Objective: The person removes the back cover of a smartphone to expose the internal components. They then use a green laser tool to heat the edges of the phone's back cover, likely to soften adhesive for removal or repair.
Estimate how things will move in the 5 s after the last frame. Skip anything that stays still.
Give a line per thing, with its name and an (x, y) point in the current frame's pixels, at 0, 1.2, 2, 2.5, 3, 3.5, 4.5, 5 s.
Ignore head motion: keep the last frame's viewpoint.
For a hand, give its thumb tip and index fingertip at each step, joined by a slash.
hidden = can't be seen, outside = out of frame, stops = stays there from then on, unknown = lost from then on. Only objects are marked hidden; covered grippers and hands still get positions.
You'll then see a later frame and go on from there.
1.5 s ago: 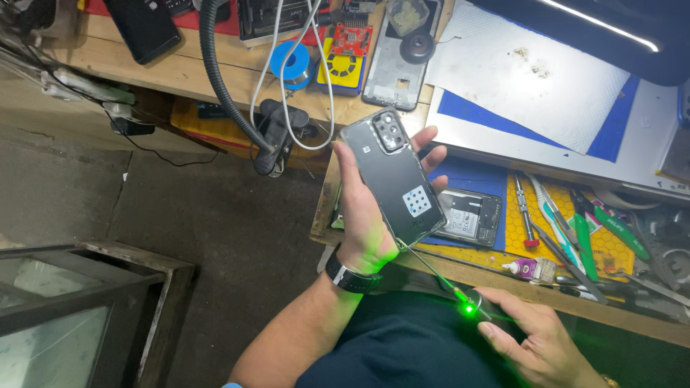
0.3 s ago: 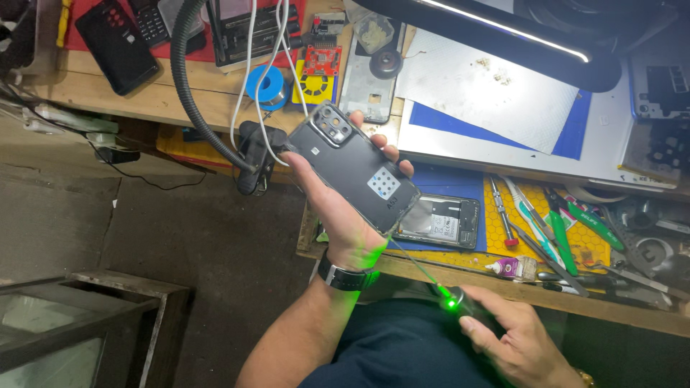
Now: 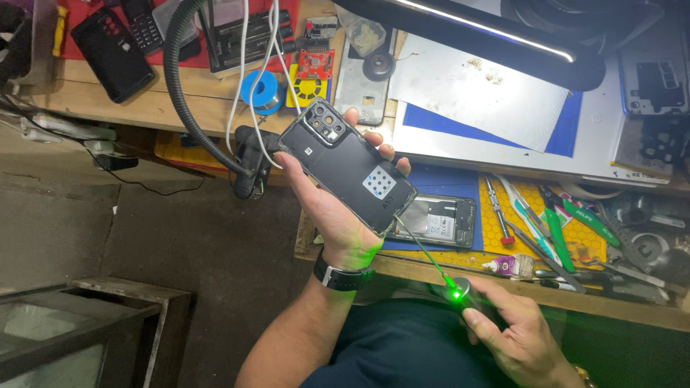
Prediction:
black smartphone back cover with dotted sticker: (347, 167) (349, 166) (349, 169) (346, 174) (349, 178) (352, 181) (347, 180) (355, 178)
left hand: (274, 155)/(347, 115) (275, 163)/(346, 116) (276, 170)/(345, 119) (272, 169)/(343, 122) (274, 168)/(349, 125) (280, 171)/(351, 132) (273, 171)/(346, 130) (285, 167)/(356, 127)

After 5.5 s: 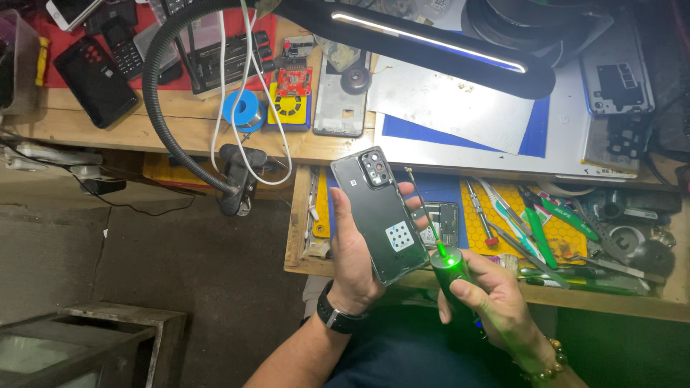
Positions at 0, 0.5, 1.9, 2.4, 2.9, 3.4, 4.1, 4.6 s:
black smartphone back cover with dotted sticker: (379, 216) (371, 219) (336, 185) (335, 184) (334, 181) (339, 183) (347, 187) (349, 189)
handheld rod-tipped tool with green light: (458, 287) (461, 291) (466, 304) stops
left hand: (329, 193)/(404, 187) (325, 199)/(386, 182) (300, 200)/(366, 184) (298, 202)/(363, 181) (300, 202)/(363, 182) (304, 201)/(368, 184) (312, 204)/(380, 190) (315, 205)/(383, 179)
right hand: (457, 284)/(432, 264) (458, 290)/(434, 266) (461, 310)/(449, 283) (461, 313)/(452, 282) (459, 311)/(450, 280) stops

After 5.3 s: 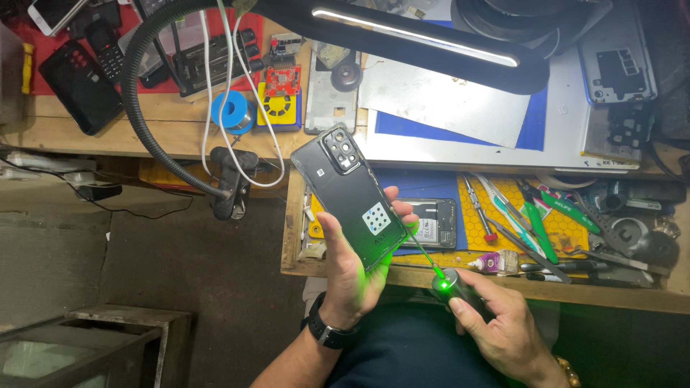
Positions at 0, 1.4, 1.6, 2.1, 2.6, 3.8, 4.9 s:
black smartphone back cover with dotted sticker: (350, 197) (381, 214) (419, 213) (469, 218) stops
handheld rod-tipped tool with green light: (463, 299) (463, 292) (466, 293) (463, 288) (497, 343) (532, 304) (552, 297)
left hand: (316, 215)/(389, 191) (351, 228)/(410, 209) (361, 225)/(407, 207) (394, 221)/(394, 197) (373, 330)/(375, 312) (286, 282)/(284, 274) (292, 291)/(289, 289)
right hand: (454, 305)/(448, 274) (454, 298)/(447, 267) (456, 291)/(446, 268) (454, 289)/(444, 264) (494, 365)/(474, 311) (521, 322)/(530, 271) (545, 316)/(552, 261)

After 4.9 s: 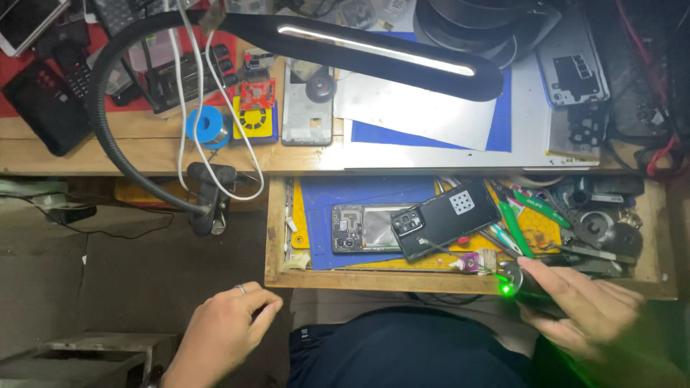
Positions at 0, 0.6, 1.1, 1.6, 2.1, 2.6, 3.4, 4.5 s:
black smartphone back cover with dotted sticker: (444, 220) (444, 220) (454, 225) (392, 245) (328, 206) (334, 206) (340, 213) (353, 227)
handheld rod-tipped tool with green light: (529, 292) (537, 282) (540, 283) (474, 290) (445, 302) (453, 304) stops
left hand: (277, 304)/(273, 303) (415, 270)/(400, 219) (423, 263)/(419, 201) (385, 282)/(352, 184) (285, 219)/(360, 183) (288, 211)/(361, 184) (302, 225)/(369, 191) (323, 238)/(385, 213)
right hand: (524, 311)/(527, 257) (516, 285)/(528, 253) (522, 291)/(520, 247) (470, 302)/(436, 274) (456, 278)/(416, 276) (452, 305)/(437, 294) (450, 309)/(432, 284) (445, 307)/(430, 285)

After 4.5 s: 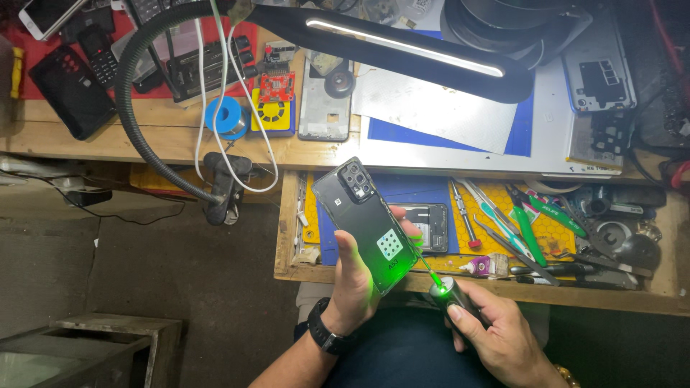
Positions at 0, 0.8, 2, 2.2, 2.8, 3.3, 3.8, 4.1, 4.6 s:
black smartphone back cover with dotted sticker: (365, 225) (370, 229) (367, 226) (369, 230) (371, 239) (375, 241) stops
handheld rod-tipped tool with green light: (458, 305) (458, 302) (465, 301) (473, 304) (485, 310) (488, 313) (491, 315) (494, 315) (487, 323)
left hand: (335, 234)/(398, 212) (331, 230)/(402, 213) (325, 211)/(399, 210) (329, 207)/(404, 222) (339, 210)/(399, 212) (347, 207)/(399, 204) (352, 208)/(402, 207) stops
right hand: (452, 311)/(438, 288) (453, 309)/(439, 285) (458, 308)/(449, 282) (466, 310)/(458, 277) (475, 321)/(472, 285) (479, 327)/(475, 292) (483, 329)/(474, 298) (483, 328)/(471, 295) (480, 337)/(468, 302)

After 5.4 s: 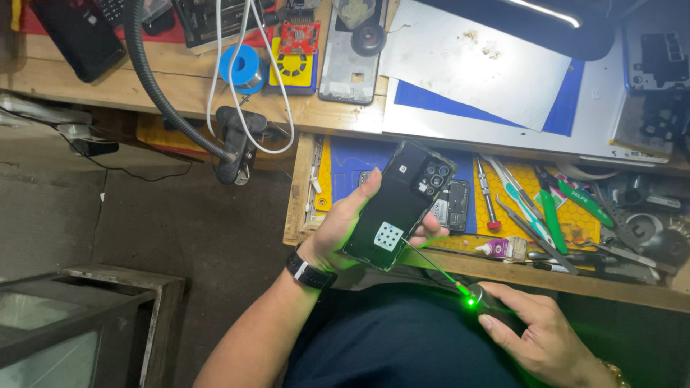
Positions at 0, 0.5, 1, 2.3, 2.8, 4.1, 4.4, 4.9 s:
black smartphone back cover with dotted sticker: (399, 206) (402, 185) (393, 177) (383, 180) (382, 180) (395, 245) (395, 252) (389, 254)
handheld rod-tipped tool with green light: (493, 310) (491, 314) (493, 313) (487, 313) (482, 314) (500, 271) (501, 276) (507, 281)
left hand: (373, 167)/(431, 190) (367, 151)/(427, 161) (349, 150)/(413, 153) (338, 176)/(398, 146) (336, 176)/(396, 146) (371, 201)/(408, 175) (377, 189)/(424, 186) (383, 190)/(436, 198)
right hand: (486, 324)/(477, 288) (484, 327)/(475, 292) (485, 325)/(477, 291) (482, 328)/(473, 289) (477, 327)/(465, 291) (489, 276)/(485, 250) (490, 285)/(493, 252) (498, 290)/(500, 255)

